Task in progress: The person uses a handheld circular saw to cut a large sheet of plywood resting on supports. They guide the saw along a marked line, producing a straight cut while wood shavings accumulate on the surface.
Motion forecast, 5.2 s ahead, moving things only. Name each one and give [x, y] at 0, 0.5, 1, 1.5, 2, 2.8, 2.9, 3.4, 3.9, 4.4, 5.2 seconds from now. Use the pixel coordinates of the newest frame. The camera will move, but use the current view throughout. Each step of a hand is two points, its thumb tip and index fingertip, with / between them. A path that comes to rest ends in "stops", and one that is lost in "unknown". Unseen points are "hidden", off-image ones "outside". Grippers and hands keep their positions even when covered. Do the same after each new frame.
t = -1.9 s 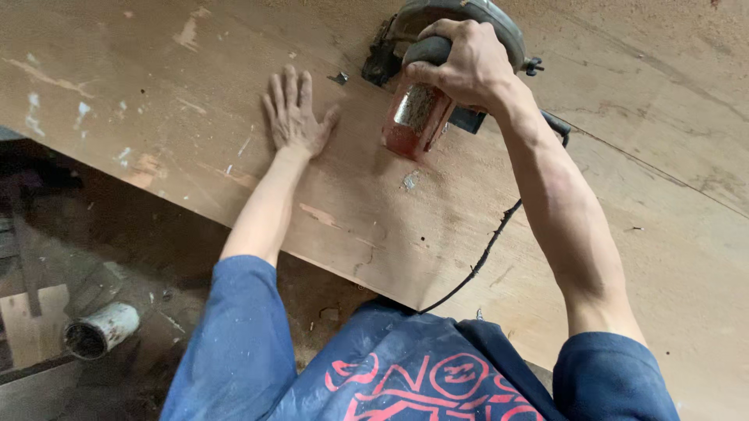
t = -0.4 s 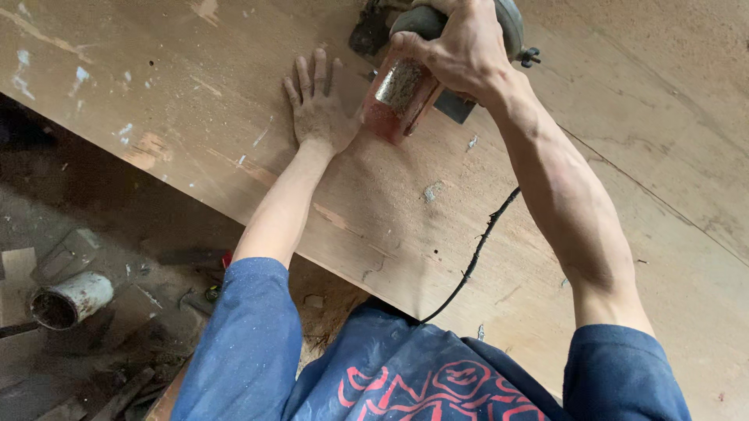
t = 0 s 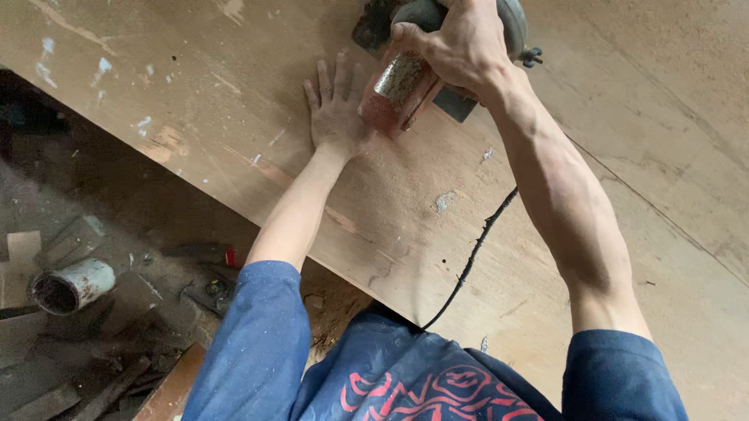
red and grey circular saw: [429, 35] [399, 12] outside outside outside outside outside outside outside outside outside
left hand: [377, 119]/[358, 58] [392, 105]/[357, 54] [394, 112]/[362, 57] [382, 111]/[357, 61] [312, 72]/outside [310, 83]/[274, 11] [311, 78]/[275, 8] [307, 76]/outside [326, 83]/[293, 10] [323, 89]/[295, 22] [318, 92]/[292, 26]
right hand: [397, 37]/outside [367, 7]/outside outside outside outside outside [308, 3]/outside outside outside outside outside

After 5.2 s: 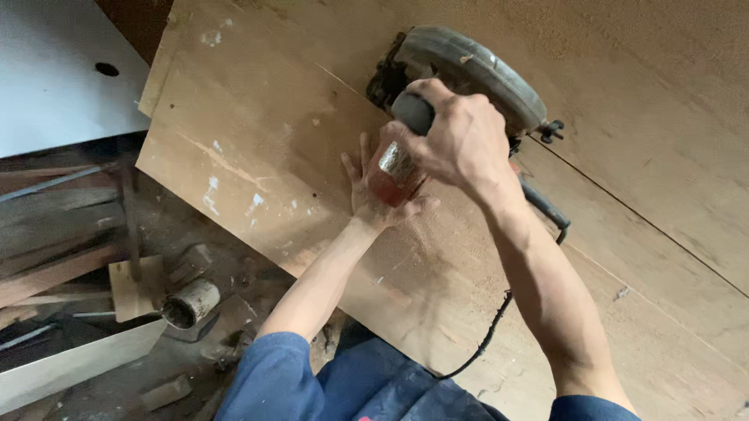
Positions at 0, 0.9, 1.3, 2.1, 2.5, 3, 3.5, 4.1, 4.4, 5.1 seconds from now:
red and grey circular saw: [437, 105] [449, 108] [440, 113] [426, 98] [404, 81] [384, 70] [368, 55] [358, 34] [338, 17] outside
left hand: [437, 206]/[414, 141] [347, 99]/[311, 55] [335, 118]/[301, 78] [346, 110]/[313, 68] [350, 108]/[317, 65] [347, 131]/[321, 74] [367, 117]/[317, 53] [340, 105]/[294, 50] [333, 102]/[298, 47] [342, 98]/[321, 47]
right hand: [393, 128]/[415, 87] [410, 126]/[430, 86] [388, 145]/[410, 106] [386, 125]/[406, 86] [362, 105]/[387, 64] [344, 85]/[363, 44] [326, 68]/[346, 26] [327, 55]/[345, 12] [309, 40]/outside outside

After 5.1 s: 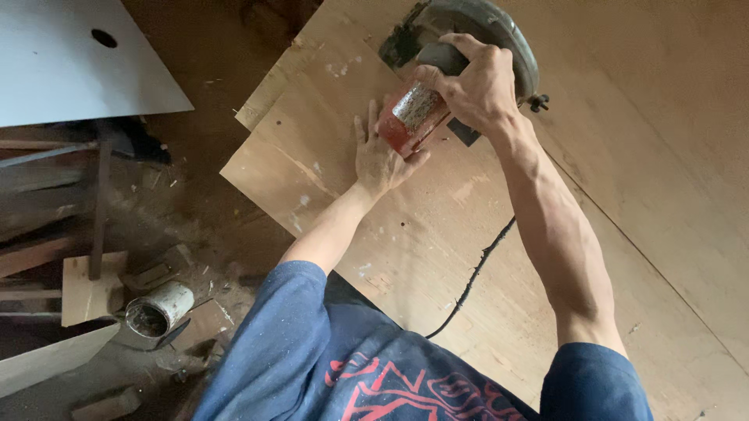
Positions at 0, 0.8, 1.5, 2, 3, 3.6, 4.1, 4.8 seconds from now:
red and grey circular saw: [447, 68] [417, 42] [403, 31] [389, 13] [390, 11] [390, 15] [379, 13] [361, 3]
left hand: [430, 152]/[421, 107] [430, 151]/[394, 106] [430, 159]/[398, 107] [432, 158]/[400, 106] [338, 84]/[280, 43] [337, 92]/[284, 58] [336, 101]/[285, 65] [332, 107]/[285, 72]
right hand: [420, 74]/[443, 36] [388, 47]/[413, 9] [368, 25]/[393, 8] [353, 9]/outside [370, 21]/[389, 7] [389, 42]/[399, 29] [369, 42]/[379, 22] [342, 32]/[353, 14]

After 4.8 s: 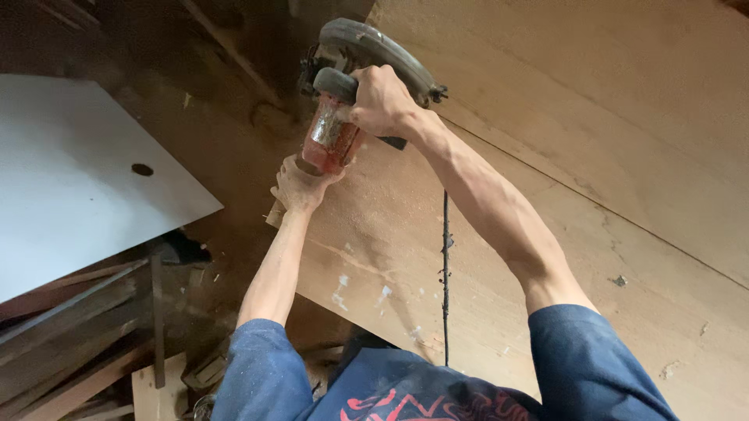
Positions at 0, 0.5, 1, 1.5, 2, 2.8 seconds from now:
red and grey circular saw: [353, 87] [353, 78] [353, 74] [346, 69] [353, 69] [378, 154]
left hand: [347, 174]/[299, 156] [349, 167]/[300, 151] [355, 167]/[306, 153] [361, 169]/[306, 152] [362, 158]/[308, 140] [306, 238]/[278, 238]
right hand: [343, 114]/[348, 96] [344, 105]/[347, 84] [358, 101]/[363, 82] [340, 101]/[338, 75] [363, 103]/[358, 63] [386, 197]/[380, 150]

